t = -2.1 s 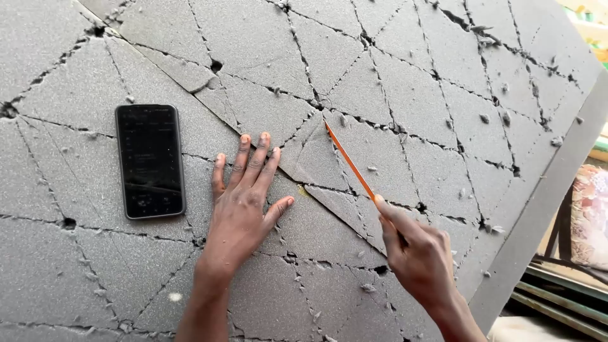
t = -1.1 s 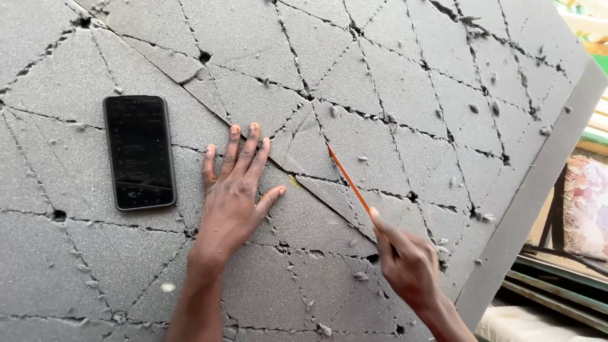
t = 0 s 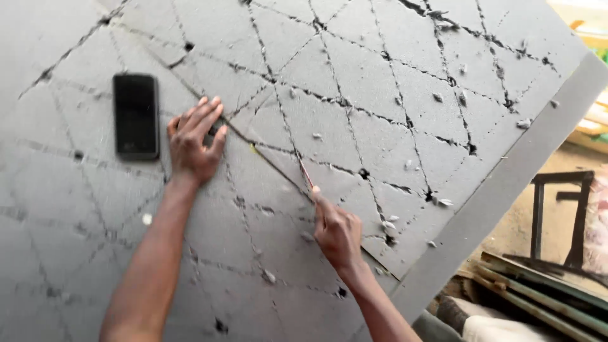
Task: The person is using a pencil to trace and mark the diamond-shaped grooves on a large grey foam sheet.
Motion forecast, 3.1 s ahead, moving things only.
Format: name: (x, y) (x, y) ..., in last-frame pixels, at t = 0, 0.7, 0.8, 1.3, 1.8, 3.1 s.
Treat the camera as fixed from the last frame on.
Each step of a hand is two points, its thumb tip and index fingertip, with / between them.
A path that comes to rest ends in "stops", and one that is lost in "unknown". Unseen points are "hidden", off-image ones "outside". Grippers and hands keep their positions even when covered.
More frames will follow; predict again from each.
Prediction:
orange hacksaw blade: (308, 180) (318, 205) (321, 213) (320, 223) (326, 225) (337, 256)
left hand: (227, 128)/(224, 108) (275, 166)/(250, 130) stops
right hand: (320, 205)/(313, 196) (331, 236)/(335, 256) (335, 250)/(334, 259) (329, 250)/(332, 265) (336, 254)/(339, 264) (349, 291)/(355, 307)

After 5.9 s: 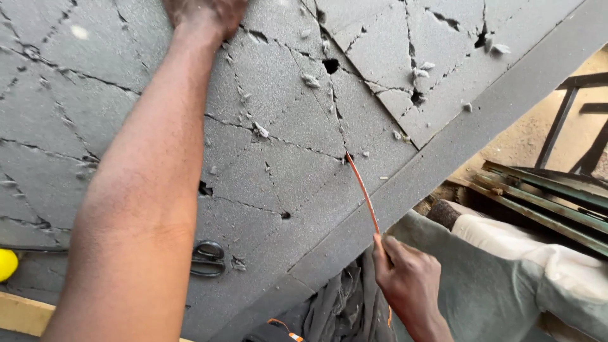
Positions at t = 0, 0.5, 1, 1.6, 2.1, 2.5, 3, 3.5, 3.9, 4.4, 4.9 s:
orange hacksaw blade: (368, 199) (373, 207) (434, 178) outside outside outside outside outside outside outside outside
right hand: (377, 240)/(388, 262) (392, 254)/(409, 278) (474, 242)/(494, 277) (360, 75)/(351, 90) outside outside outside outside outside outside outside

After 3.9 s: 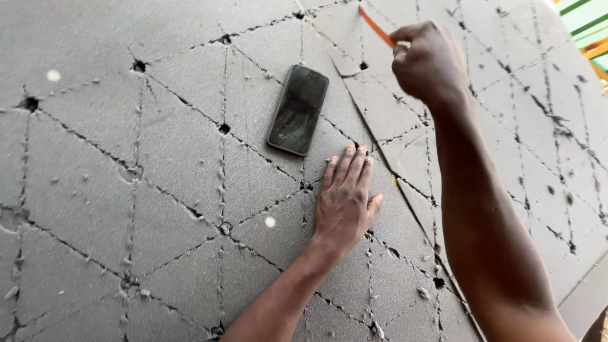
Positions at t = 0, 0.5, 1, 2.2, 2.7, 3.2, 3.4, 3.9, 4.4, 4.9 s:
orange hacksaw blade: (379, 30) (381, 39) (374, 52) (377, 89) (380, 107) (384, 127) (378, 127) (384, 145) (379, 155) (379, 176)
left hand: (380, 196)/(370, 156) (378, 196)/(368, 158) (380, 197)/(369, 157) (369, 190)/(368, 158) (369, 187)/(368, 163) (360, 187)/(366, 161) (358, 187)/(368, 162) (352, 186)/(365, 161) (348, 185)/(365, 162) (344, 180)/(356, 151)
right hand: (404, 47)/(389, 42) (405, 54)/(388, 49) (385, 68)/(374, 62) (388, 111)/(380, 97) (393, 137)/(386, 123) (399, 173)/(393, 153) (383, 161)/(378, 142) (399, 186)/(393, 163) (388, 188)/(384, 166) (389, 221)/(385, 195)

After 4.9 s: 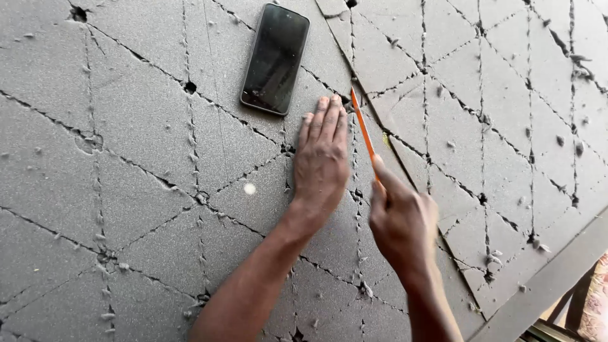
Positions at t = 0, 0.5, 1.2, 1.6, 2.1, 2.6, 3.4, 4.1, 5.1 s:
orange hacksaw blade: (366, 135) (368, 163) (368, 187) (365, 194) (364, 192) (357, 191) (367, 237) (373, 273) (376, 320)
left hand: (330, 142)/(342, 109) (327, 145)/(342, 112) (335, 138)/(341, 110) (341, 140)/(342, 118) (336, 146)/(344, 124) (336, 147)/(344, 124) (338, 145)/(343, 121) (359, 241)/(328, 192) (366, 271)/(331, 227)
right hand: (377, 184)/(374, 156) (380, 208)/(377, 177) (382, 248)/(383, 218) (370, 229)/(369, 199) (368, 226)/(378, 257) (351, 213)/(354, 236) (372, 264)/(378, 295) (377, 315)/(380, 338) outside

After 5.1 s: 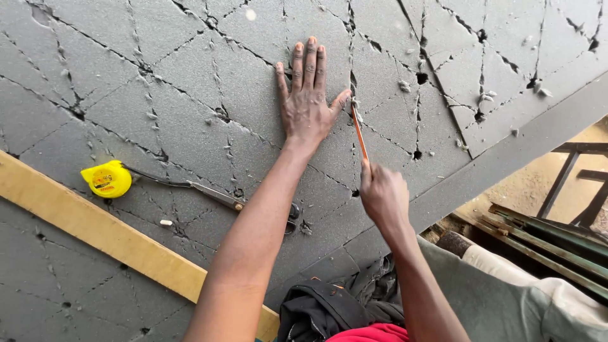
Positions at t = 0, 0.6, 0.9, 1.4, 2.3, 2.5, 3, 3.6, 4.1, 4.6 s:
orange hacksaw blade: (361, 140) (362, 151) (357, 154) (364, 177) (361, 200) (358, 205) (362, 217) (432, 204) (428, 112) (459, 49)
left hand: (352, 92)/(320, 48) (354, 100)/(321, 61) (357, 118)/(327, 79) (357, 120)/(328, 80) (357, 120)/(327, 80) (356, 121)/(327, 81) (354, 120)/(326, 81) (332, 117)/(302, 76) outside (424, 21)/outside
right hand: (364, 163)/(367, 188) (364, 171)/(367, 197) (359, 172)/(359, 192) (367, 199)/(367, 222) (362, 226)/(365, 247) (359, 225)/(359, 247) (365, 240)/(368, 262) (443, 253)/(457, 286) (440, 155)/(438, 179) (462, 107)/(445, 135)

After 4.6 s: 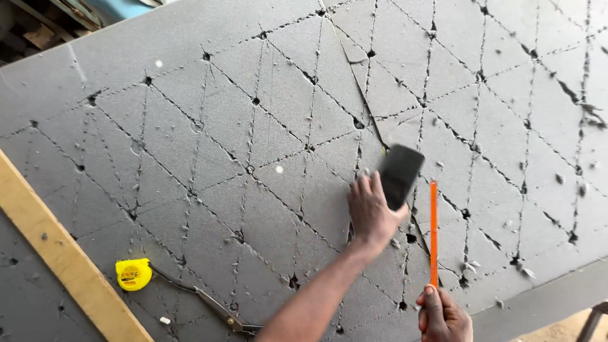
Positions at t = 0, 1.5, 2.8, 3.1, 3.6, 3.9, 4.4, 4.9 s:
orange hacksaw blade: (433, 236) (314, 41) (312, 51) (308, 58) (301, 73) (302, 84) (300, 93) (301, 103)
black smartphone: (398, 178) (302, 162) stops
left hand: (408, 204)/(371, 168) (280, 133)/(283, 110) stops
right hand: (431, 287)/(417, 307) (320, 71)/(322, 56) (316, 77)/(312, 76) (309, 85)/(309, 70) (302, 102)/(304, 89) (299, 106)/(303, 91) (295, 111)/(298, 100) (297, 125)/(299, 115)

